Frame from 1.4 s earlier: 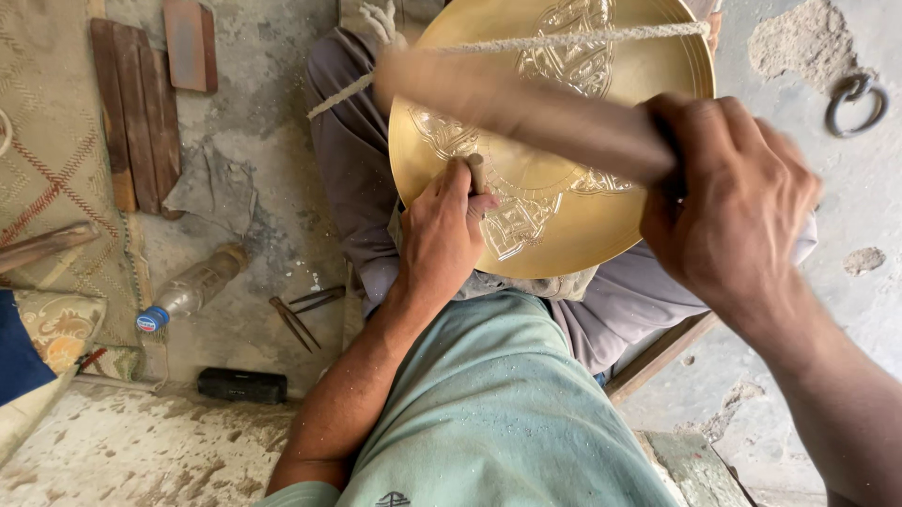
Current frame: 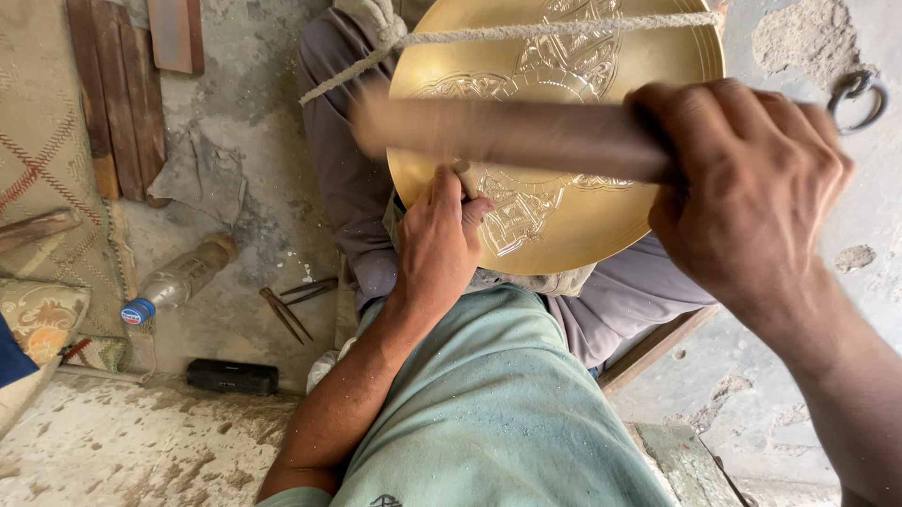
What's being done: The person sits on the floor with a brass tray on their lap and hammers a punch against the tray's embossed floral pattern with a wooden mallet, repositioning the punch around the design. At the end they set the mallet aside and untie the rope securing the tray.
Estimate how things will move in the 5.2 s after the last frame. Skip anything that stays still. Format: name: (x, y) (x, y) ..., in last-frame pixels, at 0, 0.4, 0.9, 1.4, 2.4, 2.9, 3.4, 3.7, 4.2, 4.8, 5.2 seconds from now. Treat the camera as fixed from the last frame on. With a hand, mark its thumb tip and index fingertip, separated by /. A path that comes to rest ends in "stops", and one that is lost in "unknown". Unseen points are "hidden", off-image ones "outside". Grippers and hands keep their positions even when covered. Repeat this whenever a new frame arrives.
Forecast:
wooden mallet stick: (533, 137) (536, 78) (536, 81) (558, 162) (573, 84) (601, 64) (584, 153) (590, 152) (591, 119) (596, 141) (588, 145)
small metal punch: (468, 182) (467, 182) (460, 185) (466, 185) (478, 185) (473, 186) (473, 201) (473, 201) (474, 193) (473, 193) (478, 198)
left hand: (489, 199)/(459, 171) (489, 199)/(462, 174) (490, 200)/(459, 192) (492, 205)/(459, 190) (497, 206)/(474, 192) (496, 209)/(467, 192) (496, 211)/(464, 193) (495, 212)/(464, 190) (502, 217)/(470, 197) (506, 217)/(469, 207) (503, 218)/(472, 209)
right hand: (675, 138)/(653, 100) (678, 131)/(660, 90) (695, 121)/(676, 82) (688, 133)/(660, 103) (700, 164)/(698, 107) (704, 123)/(702, 79) (706, 149)/(676, 101) (710, 142)/(675, 104) (699, 138)/(691, 87) (710, 137)/(695, 93) (708, 126)/(685, 80)

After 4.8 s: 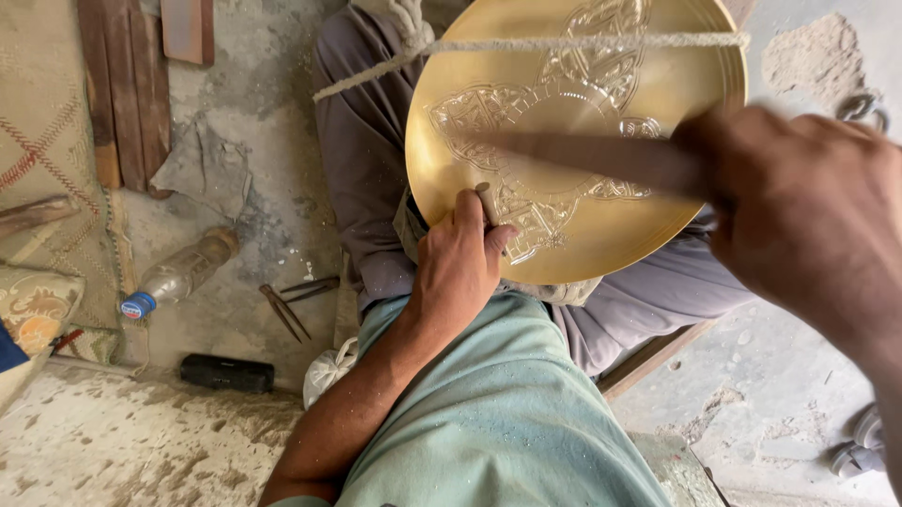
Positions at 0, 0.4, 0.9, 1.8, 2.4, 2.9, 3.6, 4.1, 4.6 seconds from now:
wooden mallet stick: (613, 158) (606, 162) (616, 60) (614, 134) (687, 258) (558, 316) stops
small metal punch: (488, 204) (493, 210) (494, 205) (506, 214) (315, 193) hidden hidden (269, 184) (398, 195)
embossed brass tray: (574, 125) (574, 125) (574, 125) (574, 125) (574, 125) (574, 125) (549, 132) (531, 148) (533, 156)
knotted white rope: (543, 44) (543, 44) (543, 44) (543, 44) (543, 44) (543, 44) (543, 44) (560, 11) (515, 133)
left hand: (520, 230)/(484, 218) (517, 231)/(486, 221) (520, 229)/(487, 218) (525, 233)/(500, 221) (354, 184)/(316, 174) (339, 303)/(338, 277) (331, 258)/(325, 235) (289, 171)/(286, 146) (432, 173)/(419, 148)
right hand: (735, 165)/(722, 120) (735, 154)/(715, 108) (744, 141)/(728, 97) (773, 171)/(759, 127) (647, 326)/(678, 311) (587, 329)/(599, 308) (658, 238)/(673, 228) (799, 56)/(779, 32) (779, 167)/(723, 187)

